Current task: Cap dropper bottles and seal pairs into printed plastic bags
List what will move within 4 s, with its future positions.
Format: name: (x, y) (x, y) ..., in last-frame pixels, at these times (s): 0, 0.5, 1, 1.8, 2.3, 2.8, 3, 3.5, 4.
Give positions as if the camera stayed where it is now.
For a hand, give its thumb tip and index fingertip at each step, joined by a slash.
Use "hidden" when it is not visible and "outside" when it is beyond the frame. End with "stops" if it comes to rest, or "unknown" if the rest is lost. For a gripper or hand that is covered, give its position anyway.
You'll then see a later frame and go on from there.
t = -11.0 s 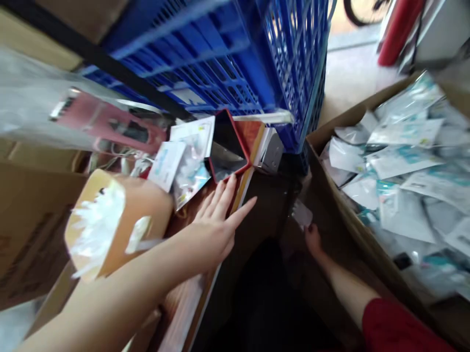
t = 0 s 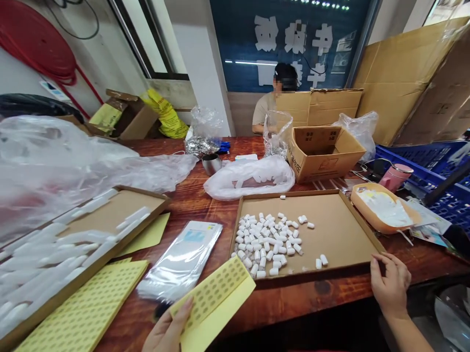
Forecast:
folded yellow sticker sheet: hidden (195, 321) (208, 311) (225, 288) (214, 294) stops
plastic bag of dropper bottles: (250, 177) (250, 177) (250, 177) (250, 177) (250, 177) (250, 177) (250, 177) (256, 170) (257, 166)
cardboard tray of white caps: (305, 233) (302, 235) (311, 237) (314, 241) (304, 237) stops
right hand: (374, 261)/(375, 257) (320, 279)/(316, 271) (267, 281)/(267, 282) (271, 287)/(270, 289) (275, 292)/(267, 289) (367, 279)/(366, 271) (363, 292)/(363, 282) unknown

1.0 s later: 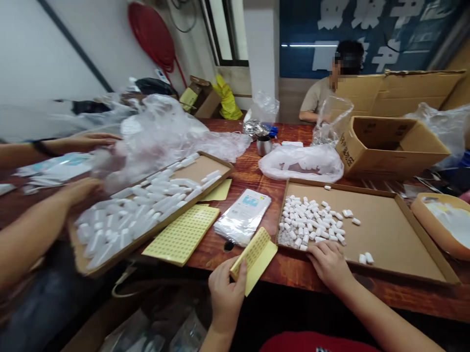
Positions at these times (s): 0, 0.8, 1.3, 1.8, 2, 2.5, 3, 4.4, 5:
folded yellow sticker sheet: (255, 258) (268, 246) (260, 247) stops
plastic bag of dropper bottles: (301, 162) (301, 162) (301, 162) (301, 162) (301, 162) (305, 155) (313, 150) (305, 168) (303, 162)
cardboard tray of white caps: (356, 230) (360, 233) (334, 220) stops
left hand: (245, 262)/(241, 259) (259, 251)/(252, 237) unknown
right hand: (311, 251)/(308, 253) (313, 257)/(310, 259) (318, 261)/(311, 257) (424, 287)/(426, 278) (411, 299)/(413, 289) unknown

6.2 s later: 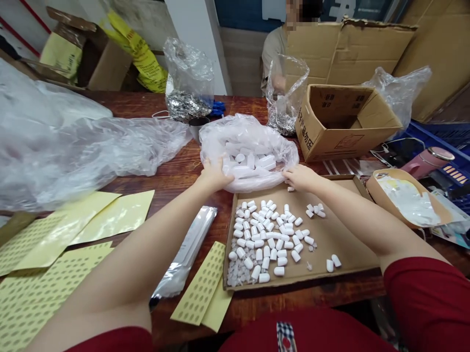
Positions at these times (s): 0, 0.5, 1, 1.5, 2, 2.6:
folded yellow sticker sheet: (205, 288) (205, 288) (205, 288) (206, 287) outside (238, 322)
left hand: (235, 178)/(220, 159) (219, 208)/(213, 185) (191, 316)/(172, 310) (157, 337)/(161, 325) outside/(130, 344) (223, 330)/(227, 312)
right hand: (287, 182)/(282, 176) (272, 184)/(267, 180) (237, 231)/(236, 230) (213, 271)/(196, 249) (256, 298)/(253, 253) (280, 207)/(286, 196)

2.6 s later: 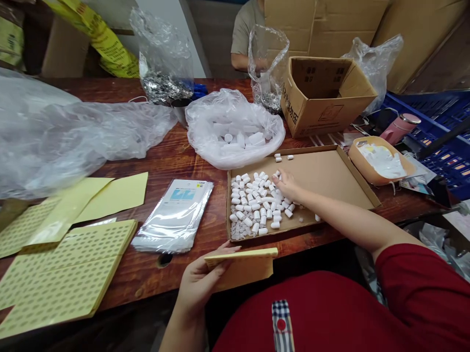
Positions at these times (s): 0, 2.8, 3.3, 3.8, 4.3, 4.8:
folded yellow sticker sheet: (242, 266) hidden (228, 233) (257, 240) (264, 245) (262, 247)
plastic bag of dropper bottles: (234, 129) (238, 131) (245, 123) stops
right hand: (270, 175)/(276, 168) (251, 102)/(255, 99) (255, 127)/(254, 122) (282, 200)/(279, 198) (291, 211)/(289, 209) (292, 214)/(290, 213)

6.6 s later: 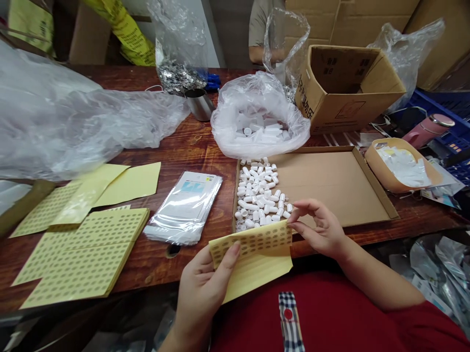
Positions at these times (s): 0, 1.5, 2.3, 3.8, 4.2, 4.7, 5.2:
folded yellow sticker sheet: (253, 255) (203, 249) (212, 238) stops
left hand: (241, 243)/(238, 240) (198, 261)/(179, 255) (213, 254)/(181, 247) (279, 210)/(283, 194) (275, 211)/(280, 195) (275, 215)/(277, 197) (271, 212)/(275, 197)
right hand: (292, 225)/(293, 207) (262, 239)/(253, 230) (265, 240)/(274, 210) (318, 199)/(304, 182) (310, 201)/(301, 185) (303, 220)/(311, 184) (298, 216)/(310, 178)

